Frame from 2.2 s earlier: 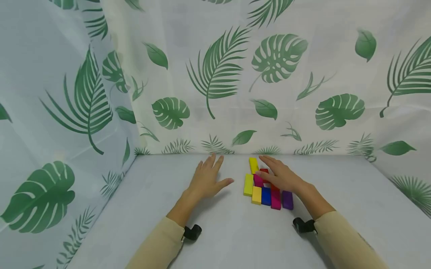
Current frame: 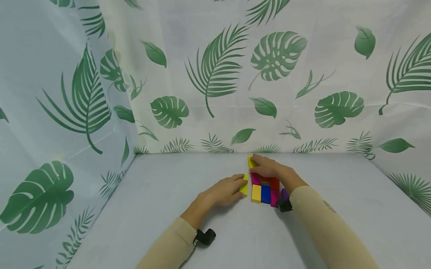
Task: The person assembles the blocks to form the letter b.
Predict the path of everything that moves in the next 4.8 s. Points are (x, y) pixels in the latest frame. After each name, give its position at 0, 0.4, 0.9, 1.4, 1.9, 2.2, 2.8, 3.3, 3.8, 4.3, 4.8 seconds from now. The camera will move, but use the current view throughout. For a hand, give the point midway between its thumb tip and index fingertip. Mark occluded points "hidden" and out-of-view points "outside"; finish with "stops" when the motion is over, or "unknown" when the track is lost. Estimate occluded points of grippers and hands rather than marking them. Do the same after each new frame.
lemon-yellow block: (245, 185) (244, 184) (235, 185) (223, 190) (224, 192) (222, 196) (221, 203) (220, 208) stops
lemon-yellow block: (251, 163) (249, 163) (242, 165) (236, 171) (235, 174) (235, 172) (229, 174) (225, 178) (225, 179) stops
left hand: (253, 188) (253, 188) (244, 189) (230, 197) (230, 196) (230, 196) (229, 206) (227, 211) (227, 213) stops
right hand: (257, 164) (254, 164) (248, 167) (243, 172) (242, 176) (241, 174) (235, 176) (232, 179) (231, 181) unknown

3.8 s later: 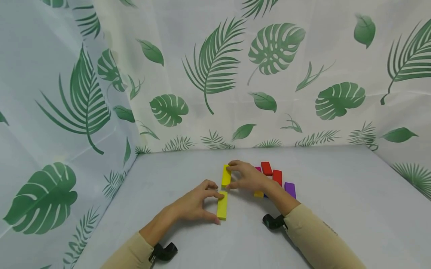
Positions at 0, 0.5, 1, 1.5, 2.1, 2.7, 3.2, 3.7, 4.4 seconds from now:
lemon-yellow block: (222, 205) (222, 206) (222, 207) (222, 208) (220, 208) (219, 208) (219, 210) (219, 213) (220, 214)
lemon-yellow block: (226, 176) (226, 177) (225, 178) (224, 180) (222, 182) (221, 182) (220, 184) stops

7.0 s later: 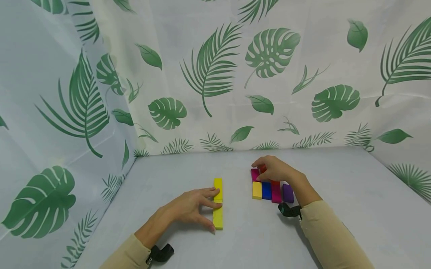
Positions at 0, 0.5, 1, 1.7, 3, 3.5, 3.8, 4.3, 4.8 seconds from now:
magenta block: (255, 175) (254, 175) (252, 175) (244, 167) (220, 166) (219, 169) stops
right hand: (261, 173) (259, 174) (256, 175) (249, 168) (225, 167) (224, 171) stops

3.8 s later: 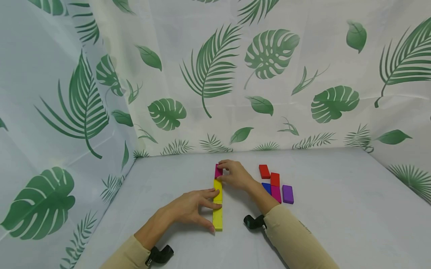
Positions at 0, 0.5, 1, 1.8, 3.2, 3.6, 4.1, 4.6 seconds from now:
right hand: (224, 172) (223, 172) (224, 173) (224, 173) (232, 163) (243, 158) (249, 160) (254, 177)

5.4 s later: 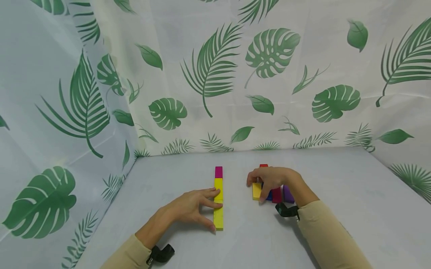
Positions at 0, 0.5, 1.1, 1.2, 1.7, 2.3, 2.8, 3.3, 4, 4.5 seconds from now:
golden-yellow block: (257, 191) (253, 187) (244, 175) (241, 171) (233, 164) (226, 162) (222, 159) stops
right hand: (260, 194) (258, 189) (249, 174) (247, 170) (239, 163) (232, 163) (229, 161) (229, 160) stops

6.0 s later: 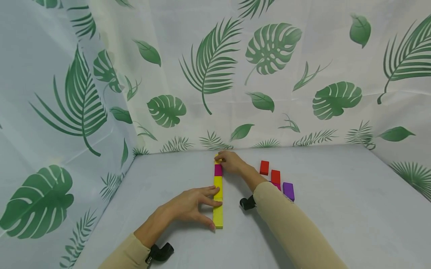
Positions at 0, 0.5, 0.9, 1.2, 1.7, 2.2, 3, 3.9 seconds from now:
right hand: (224, 161) (224, 162) (223, 162) (224, 161) (225, 159) (234, 158) (248, 160) (264, 174)

